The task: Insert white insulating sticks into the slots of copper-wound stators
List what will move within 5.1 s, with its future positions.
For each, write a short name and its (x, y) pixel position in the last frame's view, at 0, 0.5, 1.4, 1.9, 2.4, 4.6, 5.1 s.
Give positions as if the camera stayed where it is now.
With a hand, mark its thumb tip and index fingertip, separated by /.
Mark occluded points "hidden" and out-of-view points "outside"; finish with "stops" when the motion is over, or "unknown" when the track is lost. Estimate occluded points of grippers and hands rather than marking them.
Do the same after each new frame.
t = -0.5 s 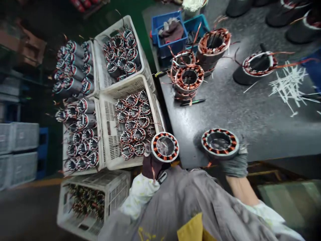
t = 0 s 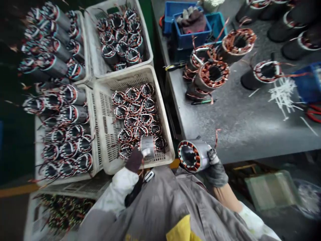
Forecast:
copper-wound stator: (194, 155) (162, 156) (153, 149) stops
copper-wound stator: (262, 75) (262, 75) (262, 75) (262, 75) (262, 75) hidden (119, 113)
right hand: (208, 148)/(191, 147) (161, 171)/(163, 162) (166, 154)/(162, 149) (165, 146)/(164, 140) (165, 147)/(164, 141) (187, 128)/(184, 123) (179, 130)/(177, 123)

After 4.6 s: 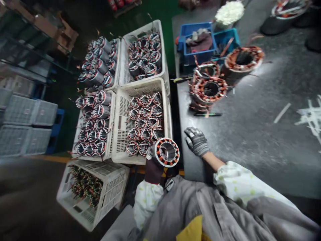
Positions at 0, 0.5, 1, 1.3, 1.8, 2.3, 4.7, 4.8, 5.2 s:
copper-wound stator: hidden (132, 114) (131, 102) (130, 98) stops
right hand: (187, 138)/(185, 132) (180, 138)/(180, 131) (181, 137)/(180, 131) (179, 136)/(179, 130) (213, 156)/(210, 145) (276, 134)/(266, 126) unknown

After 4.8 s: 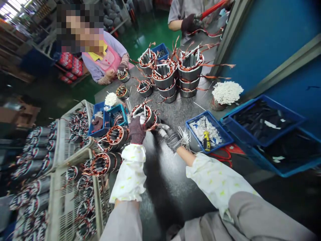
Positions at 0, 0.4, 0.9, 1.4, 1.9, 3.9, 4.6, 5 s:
copper-wound stator with long leads: (143, 116) (143, 116) (148, 141) (169, 191) (171, 191) (177, 192) (172, 190) (170, 190)
copper-wound stator with long leads: (152, 121) (153, 123) (161, 144) (181, 180) (180, 187) (177, 177) stops
left hand: (143, 118)/(144, 116) (142, 114)/(144, 118) (147, 140)/(148, 146) (166, 195)/(169, 195) (166, 187)/(166, 176) (177, 186)/(169, 174) (166, 183)/(164, 176) (166, 182)/(164, 175)
right hand: (156, 130)/(155, 126) (149, 138)/(149, 133) (162, 169)/(163, 173) (273, 145)/(270, 142) unknown

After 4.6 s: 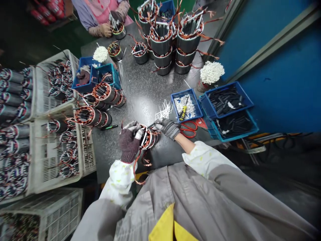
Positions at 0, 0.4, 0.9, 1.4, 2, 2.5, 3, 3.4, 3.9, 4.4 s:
copper-wound stator with long leads: (143, 137) (141, 138) (144, 134) (143, 135) (143, 137) (142, 136) (137, 140) (133, 142) (131, 143) (134, 142)
left hand: (140, 131)/(139, 128) (139, 130)/(140, 127) (140, 126)/(139, 124) (139, 128)/(139, 125) (139, 129)/(139, 125) (139, 129)/(139, 126) (135, 134)/(135, 128) (119, 139)/(122, 137) (132, 141)/(128, 139) (131, 142)/(126, 138)
right hand: (156, 126)/(153, 125) (152, 126)/(150, 126) (212, 120)/(209, 122) (224, 119)/(221, 119) (158, 132)/(156, 131) (159, 116)/(155, 114) unknown

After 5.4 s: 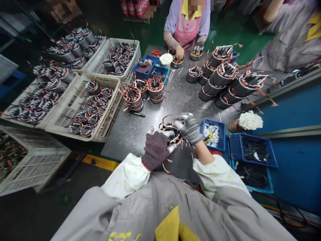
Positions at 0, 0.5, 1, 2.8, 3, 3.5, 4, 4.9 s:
copper-wound stator with long leads: (170, 135) (170, 131) (144, 122) (140, 127) stops
left hand: (173, 145)/(171, 135) (175, 145)/(175, 145) (150, 123)/(146, 124) (163, 133)/(161, 129) (165, 134)/(162, 131) (165, 133)/(163, 133) (170, 123)/(168, 122) (171, 138)/(173, 137)
right hand: (173, 117)/(172, 118) (186, 110)/(182, 115) (177, 138)/(175, 138) (172, 132)/(172, 132) (172, 134)/(173, 132) (171, 135)/(170, 131) (175, 134)/(174, 132) unknown

